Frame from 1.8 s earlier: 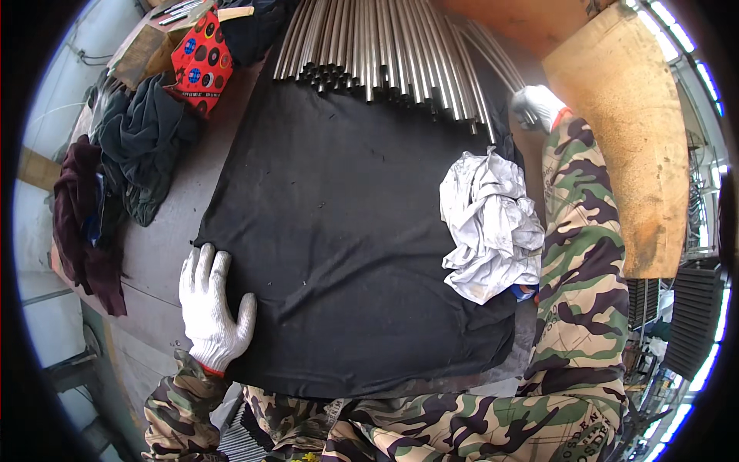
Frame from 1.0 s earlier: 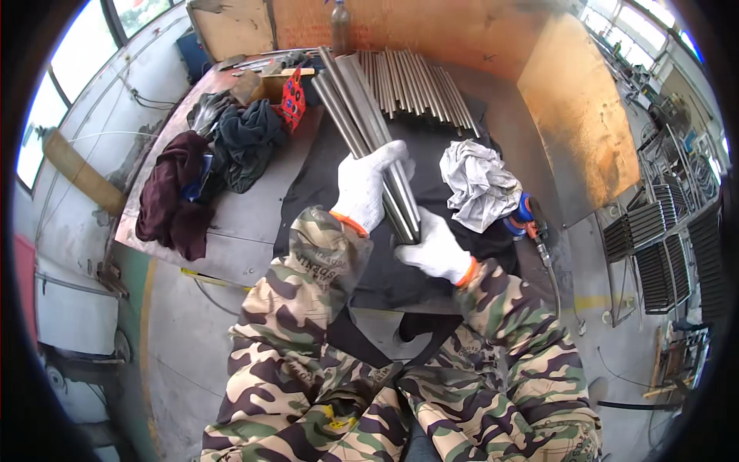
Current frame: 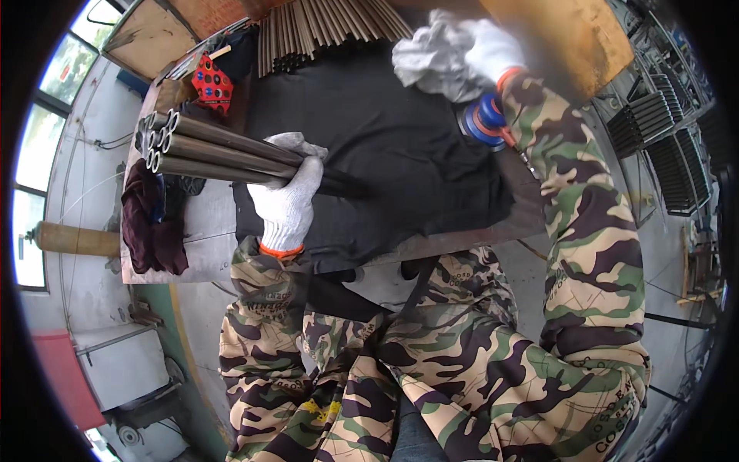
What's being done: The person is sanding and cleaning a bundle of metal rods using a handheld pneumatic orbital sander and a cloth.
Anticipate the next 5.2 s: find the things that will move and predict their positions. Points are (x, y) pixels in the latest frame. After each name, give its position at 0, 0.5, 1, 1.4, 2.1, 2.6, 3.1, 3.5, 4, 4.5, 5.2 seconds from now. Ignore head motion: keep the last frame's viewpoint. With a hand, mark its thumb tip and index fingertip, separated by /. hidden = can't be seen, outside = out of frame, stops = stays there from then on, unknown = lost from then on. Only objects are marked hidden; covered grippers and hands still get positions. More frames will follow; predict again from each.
bundle of metal rods: (256, 162) (264, 146) (271, 115) (264, 138) (269, 148) (344, 174) (349, 173) (344, 175) (345, 175) (361, 169) (353, 169)
single metal rod: hidden hidden hidden hidden hidden hidden (342, 152) (337, 152) (337, 150) (354, 142) (348, 145)
crumpled white cloth: (441, 60) (460, 63) stops
blue and orange orbital sander: (487, 120) (490, 114) (506, 114) (518, 114) stops
left hand: (314, 159)/(294, 136) (314, 149)/(297, 126) (319, 138)/(306, 126) (304, 141)/(288, 125) (302, 140)/(296, 118) (274, 175)/(273, 169) (313, 193)/(284, 159) (298, 187)/(274, 160) (308, 208)/(278, 159) (305, 212)/(278, 160) (313, 214)/(294, 158)
right hand: (466, 44)/(462, 26) (492, 111)/(491, 93) (481, 113)/(481, 82) (459, 181)/(462, 135) (373, 194)/(365, 165) (427, 158)/(414, 148) (422, 176)/(411, 124) (407, 163)/(405, 117) (403, 173)/(399, 122) (430, 114)/(417, 95) (409, 127)/(404, 117)

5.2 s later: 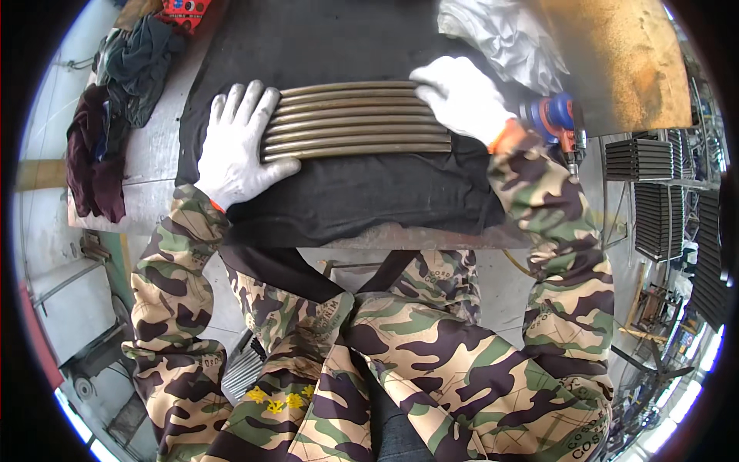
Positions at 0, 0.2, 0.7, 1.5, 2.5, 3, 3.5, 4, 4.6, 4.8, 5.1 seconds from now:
bundle of metal rods: (344, 117) (351, 122) (347, 126) (349, 136) (347, 112) (348, 114) (341, 120) (348, 123) (340, 122) (344, 120) (340, 115)
single metal rod: (344, 85) (352, 87) (341, 78) outside hidden hidden hidden hidden hidden hidden hidden
blue and orange orbital sander: (552, 119) (552, 119) (552, 119) (552, 119) (552, 119) (552, 119) (552, 119) (552, 119) (546, 118) (563, 129) (452, 125)
left hand: (282, 161)/(273, 88) (293, 164)/(281, 90) (312, 163)/(288, 92) (309, 177)/(284, 104) (287, 146)/(266, 82) (287, 152)/(266, 91) (260, 128)/(244, 90) (273, 130)/(260, 90) (274, 122)/(261, 91) (287, 114)/(272, 81) (295, 107)/(277, 75)
right hand: (426, 85)/(423, 71) (417, 86)/(420, 78) (416, 83)/(422, 70) outside (458, 132)/(476, 92) (450, 224)/(461, 172) (503, 96)/(501, 65) (467, 88)/(454, 62) (548, 98)/(559, 90) (566, 115)/(574, 103) (467, 104)/(470, 83)

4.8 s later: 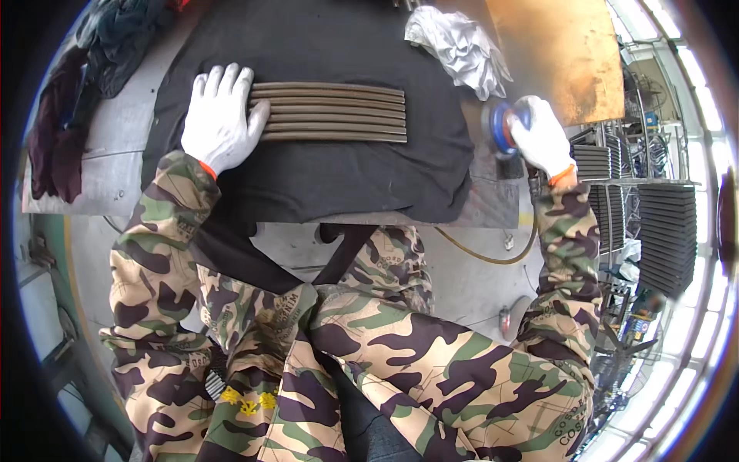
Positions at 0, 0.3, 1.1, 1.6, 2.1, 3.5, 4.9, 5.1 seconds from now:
blue and orange orbital sander: (506, 127) (411, 115) (383, 105) (377, 111) (358, 104) (375, 101) (376, 117) (385, 108)
left hand: (257, 100)/(248, 67) (266, 94)/(254, 62) (266, 91)/(255, 58) (250, 113)/(240, 74) (255, 101)/(243, 65) (270, 103)/(256, 66) (273, 90)/(260, 56) (268, 89)/(258, 57)
right hand: (508, 116)/(516, 106) (423, 100)/(428, 83) (396, 85)/(402, 71) (369, 101)/(375, 87) (371, 97)/(371, 82) (378, 83)/(385, 70) (384, 93)/(396, 81) (385, 89)/(397, 77)

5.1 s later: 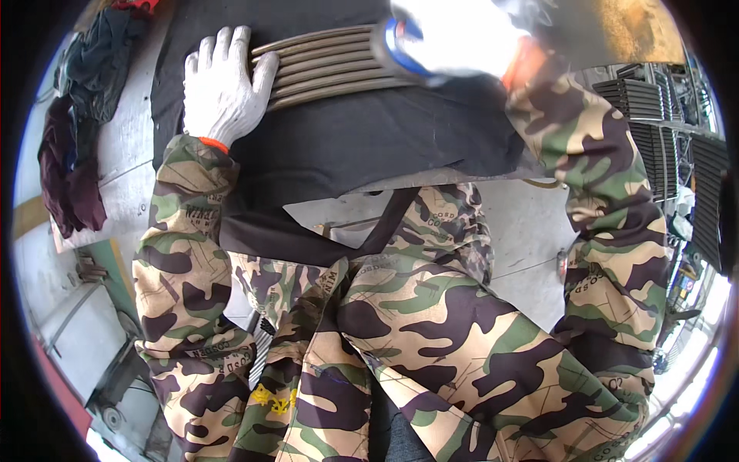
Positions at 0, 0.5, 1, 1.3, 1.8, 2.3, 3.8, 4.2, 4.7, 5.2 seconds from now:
bundle of metal rods: (330, 65) (324, 71) (319, 75) (311, 81) (303, 84) (318, 76) (318, 83) stops
blue and orange orbital sander: (406, 49) (404, 38) (377, 43) (358, 35) (349, 72) (383, 51) (379, 69) (369, 57) (352, 71) (354, 65)
left hand: (271, 54)/(249, 25) (274, 66)/(251, 38) (281, 70)/(258, 39) (286, 74)/(262, 41) (281, 69)/(259, 36) (285, 65)/(265, 33) (276, 76)/(259, 46) (280, 75)/(257, 41) (292, 68)/(267, 31) (287, 70)/(259, 37)
right hand: (404, 27)/(416, 11) (397, 20)/(406, 6) (365, 27)/(364, 10) (352, 19)/(359, 4) (345, 43)/(354, 24) (373, 31)/(374, 12) (383, 50)/(378, 31) (364, 38)/(363, 21) (356, 43)/(354, 25) (350, 54)/(349, 35)

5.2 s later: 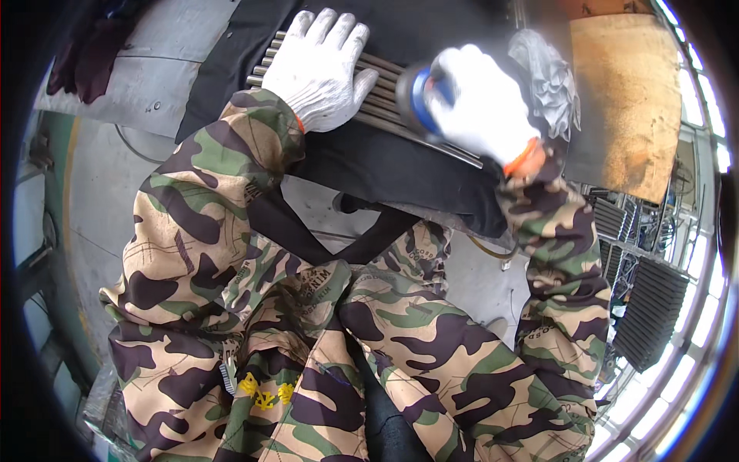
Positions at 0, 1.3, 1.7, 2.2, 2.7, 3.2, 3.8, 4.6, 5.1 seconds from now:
bundle of metal rods: (379, 95) (386, 89) (400, 96) (376, 83) (387, 92) (373, 94) (373, 94) (383, 92) (374, 86)
blue and orange orbital sander: (427, 99) (440, 112) (472, 121) (461, 111) (451, 114) (418, 115) (414, 106) (430, 102) (530, 143)
left hand: (364, 68)/(361, 25) (367, 56)/(364, 17) (362, 53)/(366, 17) (347, 48)/(350, 11) (356, 60)/(358, 22) (353, 66)/(352, 25) (355, 69)/(355, 29) (365, 53)/(360, 19) (351, 68)/(362, 32)
right hand: (431, 90)/(437, 75) (450, 91)/(463, 84) (470, 100)/(481, 91) (472, 100)/(481, 90) (461, 95)/(467, 82) (431, 97)/(434, 78) (427, 90)/(429, 71) (431, 90)/(438, 72) (553, 141)/(548, 111)

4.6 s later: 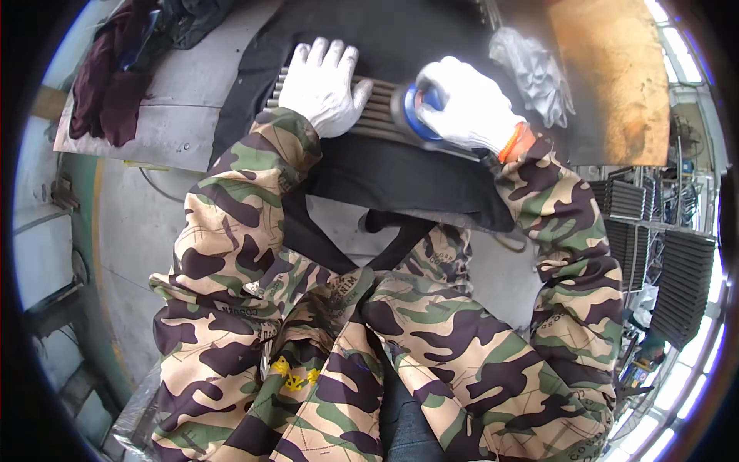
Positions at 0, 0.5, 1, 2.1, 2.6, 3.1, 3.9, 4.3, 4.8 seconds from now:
bundle of metal rods: (379, 111) (368, 107) (356, 100) (356, 100) (374, 97) (368, 100) (372, 95) (370, 102) (374, 106)
blue and orange orbital sander: (423, 112) (521, 133) (523, 140) (509, 149) (473, 121) (450, 101) (433, 100) (426, 110) (441, 104)
left hand: (357, 78)/(346, 48) (346, 94)/(349, 60) (466, 180)/(498, 134) (448, 233)/(489, 179) (365, 87)/(358, 45) (363, 83)/(351, 44) (370, 73)/(355, 36) (358, 78)/(354, 42) (365, 92)/(357, 60)
right hand: (421, 101)/(424, 84) (542, 126)/(533, 97) (550, 122)/(528, 101) (542, 128)/(517, 111) (478, 105)/(483, 90) (447, 83)/(455, 71) (433, 77)/(444, 66) (438, 82)/(447, 74) (455, 87)/(460, 78)

